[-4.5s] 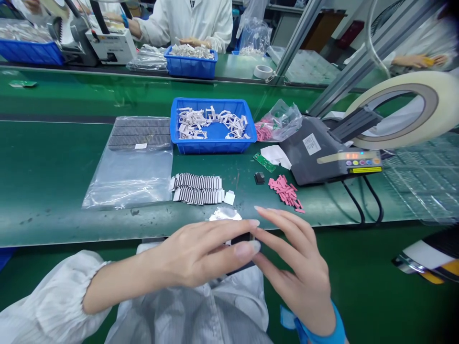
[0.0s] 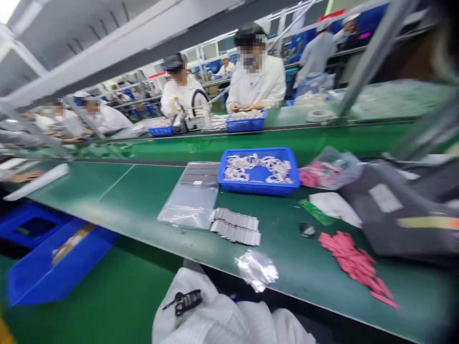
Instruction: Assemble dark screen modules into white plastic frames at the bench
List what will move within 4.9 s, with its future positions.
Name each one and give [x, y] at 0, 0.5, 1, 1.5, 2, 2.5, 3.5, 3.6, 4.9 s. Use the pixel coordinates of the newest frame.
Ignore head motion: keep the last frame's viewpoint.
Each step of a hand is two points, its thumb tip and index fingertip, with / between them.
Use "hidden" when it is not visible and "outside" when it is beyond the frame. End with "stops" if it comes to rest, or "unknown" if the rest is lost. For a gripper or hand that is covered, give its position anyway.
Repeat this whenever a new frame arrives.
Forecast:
white plastic frame: hidden hidden hidden [250, 299] [254, 302] [265, 283] [274, 309] [273, 310] [280, 329]
white backing sheet: hidden hidden outside [308, 324] [260, 306] [268, 285] [275, 309] [274, 310] [282, 329]

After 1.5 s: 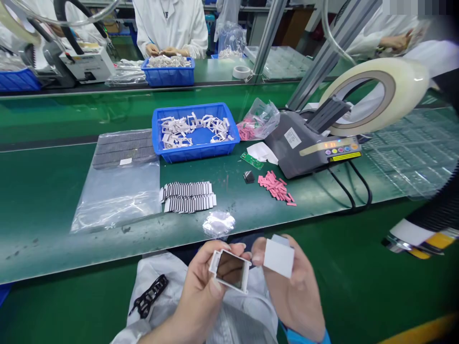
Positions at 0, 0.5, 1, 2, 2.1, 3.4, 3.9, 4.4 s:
white plastic frame: [230, 270] [232, 267] [235, 241] [246, 257] [246, 258] [261, 277] [260, 272] [256, 273]
white backing sheet: [279, 257] [239, 267] [238, 241] [246, 256] [247, 257] [263, 276] [261, 271] [258, 272]
small pink strip: hidden hidden hidden [257, 264] [258, 266] hidden [277, 276] [275, 285]
left hand: [221, 280]/[227, 250] [232, 284]/[232, 250] [239, 253]/[240, 230] [240, 251]/[250, 241] [241, 253]/[251, 243] [257, 282]/[265, 257] [256, 278]/[262, 257] [256, 283]/[259, 259]
right hand: [297, 276]/[268, 256] [251, 283]/[243, 271] [253, 270]/[241, 248] [265, 261]/[268, 264] [264, 263]/[267, 265] unknown

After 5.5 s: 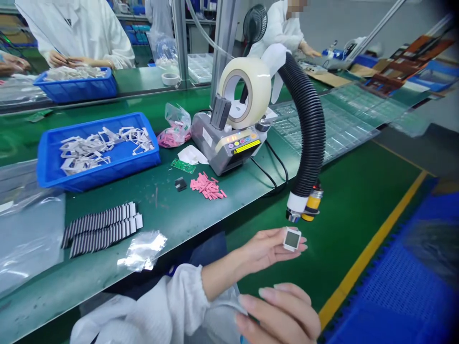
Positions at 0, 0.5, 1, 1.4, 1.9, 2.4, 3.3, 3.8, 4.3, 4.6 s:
dark screen module: [292, 239] [250, 233] [197, 238] [166, 249] [159, 254] [161, 259] hidden hidden hidden hidden
white plastic frame: [292, 240] [250, 234] [197, 239] [166, 251] [159, 255] [161, 260] [131, 248] [133, 242] hidden hidden
green circuit board: [183, 166] [183, 166] [183, 166] [183, 166] [183, 166] [183, 166] [183, 166] [175, 166] [114, 251] [109, 261]
left hand: [288, 228]/[297, 231] [250, 227]/[254, 228] [191, 233]/[198, 227] [158, 241]/[173, 231] [145, 248]/[164, 233] [145, 254]/[164, 239] [132, 243]/[146, 233] [135, 246]/[144, 230] [133, 258]/[136, 241] [124, 269]/[131, 255]

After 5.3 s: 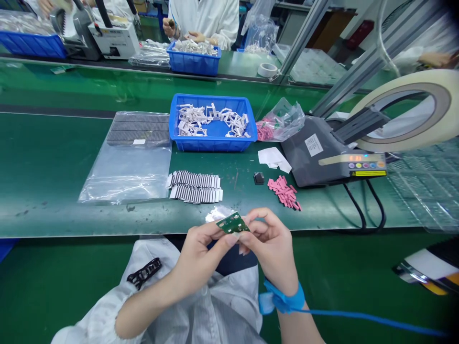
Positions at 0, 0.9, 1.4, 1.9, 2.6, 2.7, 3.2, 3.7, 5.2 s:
green circuit board: [233, 225] [234, 20] [220, 70] [185, 61] stops
dark screen module: [259, 178] [259, 178] [259, 178] [259, 178] [248, 204] [249, 222] [264, 264] [256, 275] [229, 269]
left hand: [237, 231]/[250, 227] [212, 80]/[203, 76] [207, 79]/[204, 81] [211, 66]/[208, 58] [244, 217]/[246, 193] [252, 228]/[259, 209] [272, 284]/[279, 256] [264, 302]/[271, 261] [223, 265]/[247, 271]

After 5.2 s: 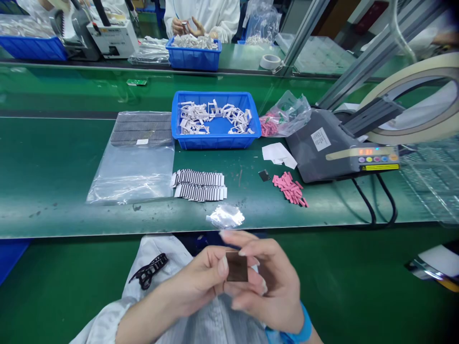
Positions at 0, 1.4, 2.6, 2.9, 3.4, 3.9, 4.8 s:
dark screen module: [237, 267] [244, 220] [263, 189] [280, 190] [280, 235] [252, 242] [242, 240]
white plastic frame: hidden hidden [211, 106] [241, 165] [262, 249] [251, 246] [241, 241]
clear protective film: [255, 271] [221, 216] hidden hidden hidden hidden hidden
left hand: [230, 263]/[254, 269] [209, 224]/[209, 213] [215, 108]/[215, 112] [250, 161]/[249, 160] [261, 255]/[263, 232] [245, 256]/[245, 234] [231, 253]/[239, 228]
right hand: [240, 293]/[245, 256] [237, 216]/[236, 219] [267, 193]/[266, 186] [283, 198]/[284, 186] [281, 254]/[291, 226] [251, 260]/[255, 231] [248, 257]/[247, 221]

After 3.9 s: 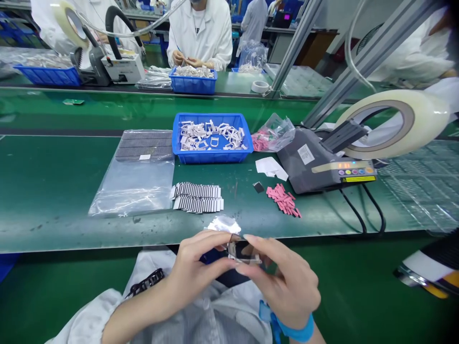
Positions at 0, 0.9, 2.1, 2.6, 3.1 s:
dark screen module: [245, 249] [235, 248] [211, 251] [213, 266] hidden
white plastic frame: [243, 252] [235, 249] [210, 249] [213, 263] hidden
white backing sheet: hidden hidden [228, 239] [225, 252] [216, 250]
left hand: [239, 263]/[239, 242] [226, 262]/[233, 236] [209, 246]/[235, 237] [213, 269]/[228, 267] unknown
right hand: [242, 265]/[245, 237] [242, 264]/[240, 230] [230, 248]/[230, 227] [212, 266]/[214, 245] [215, 259]/[216, 247]

